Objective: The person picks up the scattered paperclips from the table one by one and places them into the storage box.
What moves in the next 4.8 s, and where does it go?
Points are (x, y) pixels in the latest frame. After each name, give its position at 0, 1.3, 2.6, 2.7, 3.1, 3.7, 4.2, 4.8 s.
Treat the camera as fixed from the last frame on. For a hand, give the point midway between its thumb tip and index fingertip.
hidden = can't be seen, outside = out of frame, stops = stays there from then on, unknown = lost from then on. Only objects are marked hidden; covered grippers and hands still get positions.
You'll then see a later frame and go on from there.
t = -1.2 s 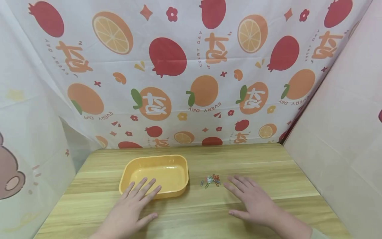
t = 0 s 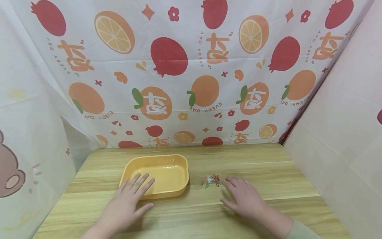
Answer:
left hand: (144, 192) (136, 182) stops

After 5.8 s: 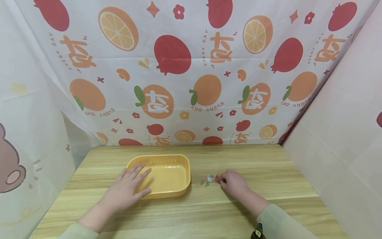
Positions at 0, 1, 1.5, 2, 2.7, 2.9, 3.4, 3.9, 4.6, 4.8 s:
black paperclip: (219, 181) (220, 180) (218, 177) (217, 175) (212, 172) (208, 170) (199, 167) (186, 165) (173, 170) (169, 171)
right hand: (211, 184) (213, 182) (210, 178) (209, 177) (203, 175) (200, 173) (189, 170) (176, 168) (163, 173) (160, 175)

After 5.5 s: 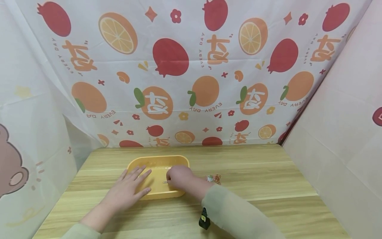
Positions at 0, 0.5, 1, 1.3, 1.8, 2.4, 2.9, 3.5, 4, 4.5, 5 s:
right hand: (159, 183) (161, 185) (160, 181) (157, 178) (163, 170) (186, 170) (205, 172) (210, 177) (210, 179) stops

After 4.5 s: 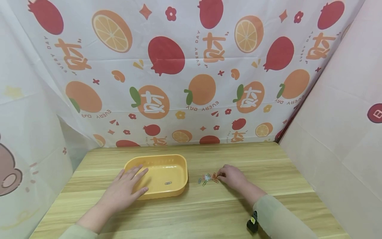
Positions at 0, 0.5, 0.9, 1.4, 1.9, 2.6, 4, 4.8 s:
orange paperclip: (217, 175) (218, 175) (218, 176) (218, 176) (218, 175) (216, 174) (195, 166) (174, 169)
right hand: (207, 179) (208, 180) (209, 180) (208, 180) (209, 179) (207, 176) (186, 168) (165, 171)

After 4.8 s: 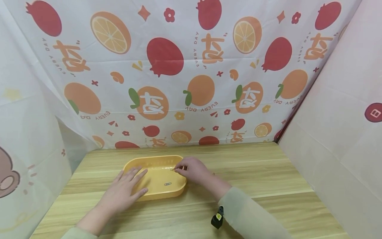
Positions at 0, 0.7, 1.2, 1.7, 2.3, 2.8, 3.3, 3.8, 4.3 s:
orange paperclip: (173, 170) (165, 172) (163, 177) (160, 182) (161, 185) stops
right hand: (164, 172) (156, 174) (154, 180) (153, 184) (156, 186) (153, 186) (151, 183) (152, 178) (157, 174)

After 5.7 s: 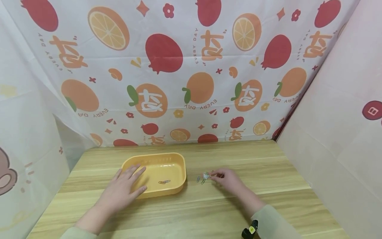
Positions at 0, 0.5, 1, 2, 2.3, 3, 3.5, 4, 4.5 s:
red paperclip: (214, 179) (214, 179) (214, 179) (214, 179) (214, 179) (213, 179) (213, 178) (210, 176) (205, 171)

